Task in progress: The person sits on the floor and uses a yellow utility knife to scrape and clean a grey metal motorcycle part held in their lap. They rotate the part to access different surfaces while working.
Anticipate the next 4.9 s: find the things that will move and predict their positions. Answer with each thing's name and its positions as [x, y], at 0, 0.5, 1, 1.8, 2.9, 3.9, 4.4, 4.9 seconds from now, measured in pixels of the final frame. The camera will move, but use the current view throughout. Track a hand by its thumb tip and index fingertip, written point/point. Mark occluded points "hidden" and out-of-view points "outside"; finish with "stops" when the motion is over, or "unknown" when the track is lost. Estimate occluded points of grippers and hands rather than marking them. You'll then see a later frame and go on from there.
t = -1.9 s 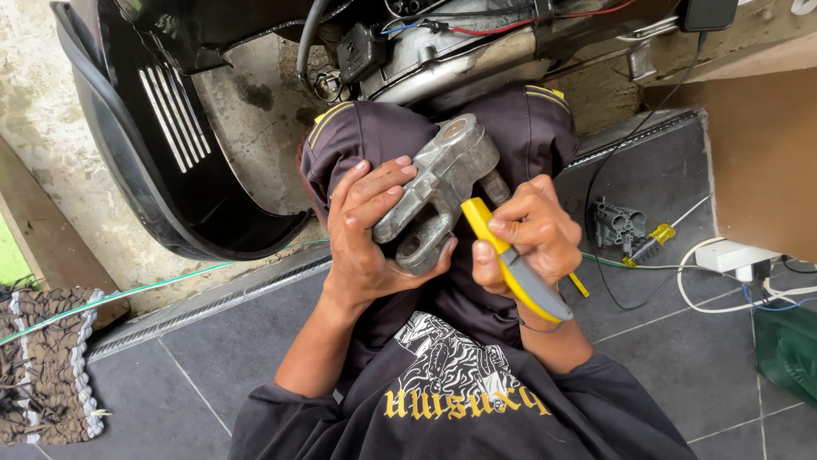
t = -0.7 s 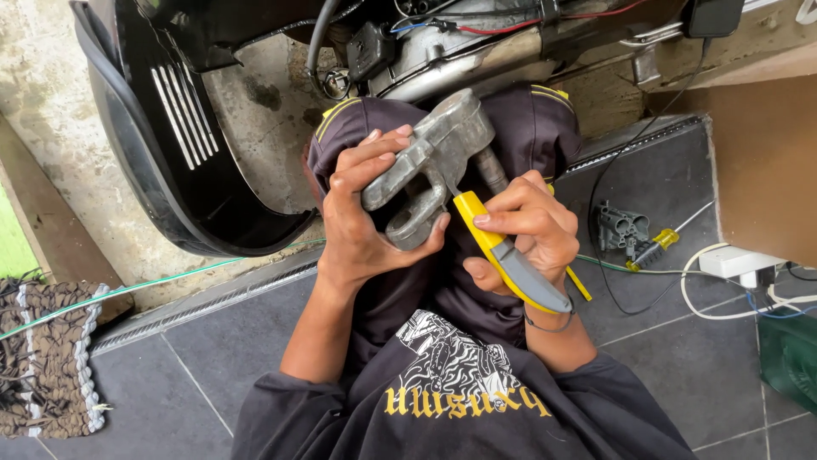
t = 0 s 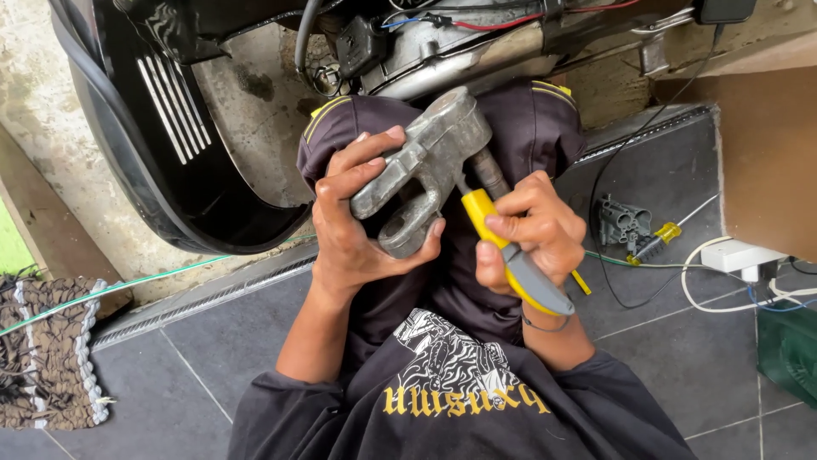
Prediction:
left hand: [444, 220]/[377, 171] [444, 220]/[377, 171] [445, 222]/[378, 172] [445, 222]/[380, 174] [447, 224]/[379, 177] [446, 223]/[377, 179] [445, 226]/[378, 183] [449, 226]/[379, 188]

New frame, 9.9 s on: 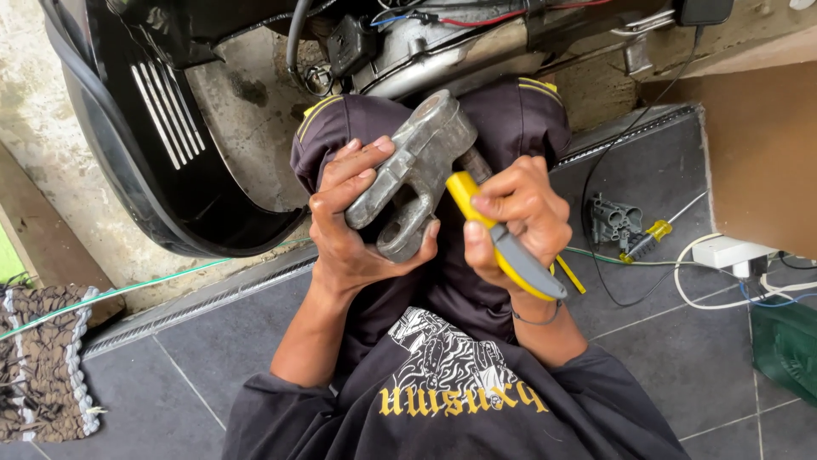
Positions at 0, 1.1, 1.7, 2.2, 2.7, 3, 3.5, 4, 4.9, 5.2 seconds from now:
yellow and grey utility knife: [503, 240] [510, 252] [510, 252] [512, 254] [512, 255] [518, 249] [514, 248] [508, 244] [503, 244] [503, 236]
right hand: [473, 221]/[480, 208] [479, 237]/[489, 227] [480, 239]/[490, 228] [480, 243]/[488, 230] [480, 241]/[490, 230] [489, 230]/[496, 221] [485, 229]/[492, 220] [481, 224]/[488, 211] [475, 225]/[483, 212] [474, 217]/[484, 206]

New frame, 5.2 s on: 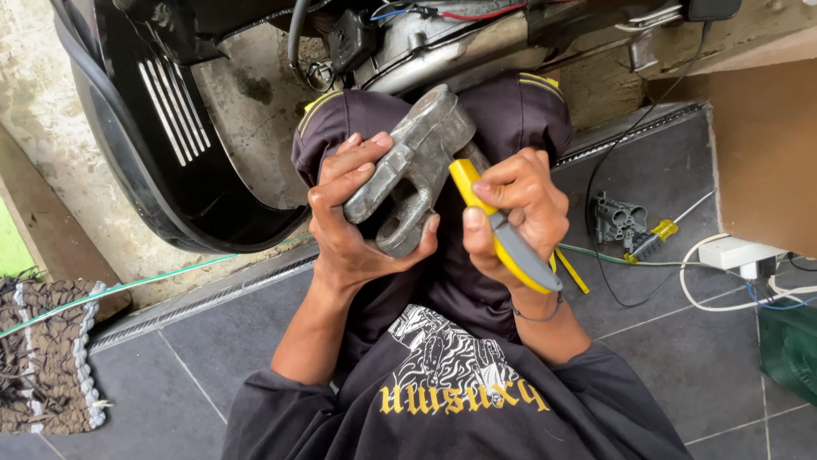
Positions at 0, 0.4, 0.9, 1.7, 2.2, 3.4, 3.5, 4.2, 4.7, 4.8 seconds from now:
grey metal forked motorcycle part with axle: [416, 162] [416, 165] [416, 168] [403, 185] [389, 194] [403, 177] stops
yellow and grey utility knife: [500, 230] [495, 238] [494, 230] [486, 249] [491, 244] [486, 243] [492, 236] [487, 243] [487, 244] [494, 234]
left hand: [439, 218]/[368, 180] [440, 219]/[369, 180] [442, 220]/[370, 184] [435, 239]/[356, 208] [427, 242]/[351, 203] [442, 232]/[362, 193] stops
right hand: [471, 211]/[481, 200] [466, 218]/[476, 206] [464, 204]/[476, 199] [451, 222]/[468, 212] [449, 221]/[465, 202] [447, 226]/[459, 209] [453, 225]/[459, 208] [449, 223]/[455, 211] [446, 224]/[456, 215] [458, 213]/[466, 201]

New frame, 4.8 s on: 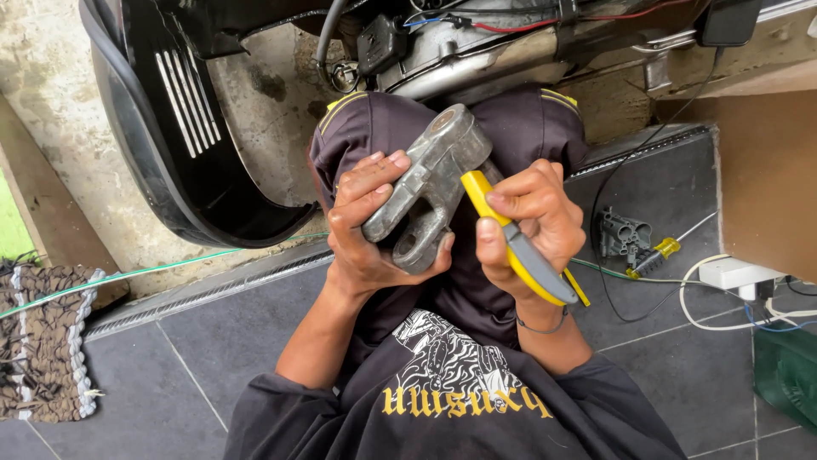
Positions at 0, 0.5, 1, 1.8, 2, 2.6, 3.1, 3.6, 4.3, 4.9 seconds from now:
grey metal forked motorcycle part with axle: [431, 179] [433, 180] [433, 180] [434, 181] [434, 182] [439, 183] [436, 216] [432, 201] [450, 159] [461, 116]
yellow and grey utility knife: [514, 240] [515, 245] [511, 252] [515, 255] [514, 256] [621, 229] [599, 216] [584, 222] [545, 268] [551, 232]
left hand: [463, 234]/[389, 193] [465, 236]/[389, 192] [464, 238]/[388, 194] [465, 233]/[389, 191] [463, 234]/[387, 191] [435, 234]/[395, 176] [422, 268]/[403, 208] [420, 246]/[396, 171] [448, 115]/[443, 43] [455, 5]/[474, 9]
right hand: [481, 218]/[487, 207] [478, 224]/[482, 209] [472, 235]/[478, 221] [483, 234]/[487, 222] [482, 236]/[486, 225] [639, 239]/[619, 201] [600, 219]/[572, 203] [549, 213]/[537, 185] [501, 205]/[523, 212] [499, 161]/[525, 176]

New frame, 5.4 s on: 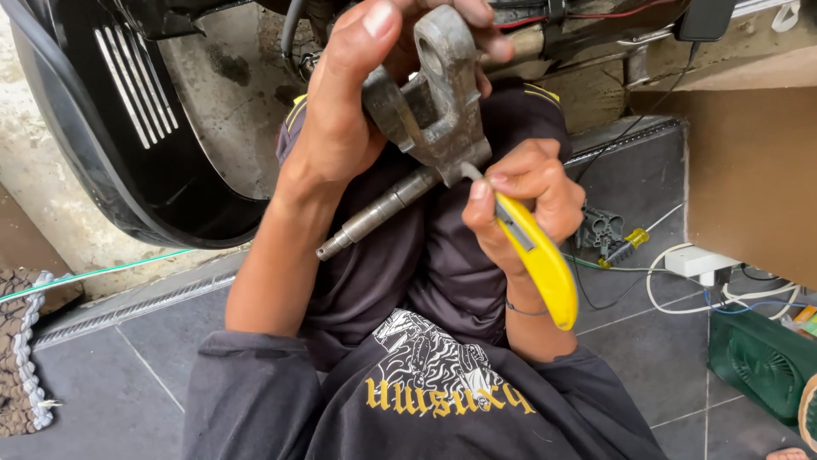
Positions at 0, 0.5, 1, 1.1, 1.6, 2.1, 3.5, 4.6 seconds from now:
left hand: [392, 12]/[486, 15] [399, 3]/[475, 33] [403, 6]/[475, 37] [402, 5]/[473, 36] [388, 14]/[472, 32] [386, 11]/[469, 29] [398, 15]/[461, 44] [377, 2]/[452, 37]
right hand: [477, 176]/[505, 192] [476, 174]/[504, 190] [479, 172]/[509, 185] [464, 182]/[494, 199] [470, 182]/[497, 200] [475, 178]/[502, 194] [466, 184]/[484, 191] [463, 183]/[490, 197]

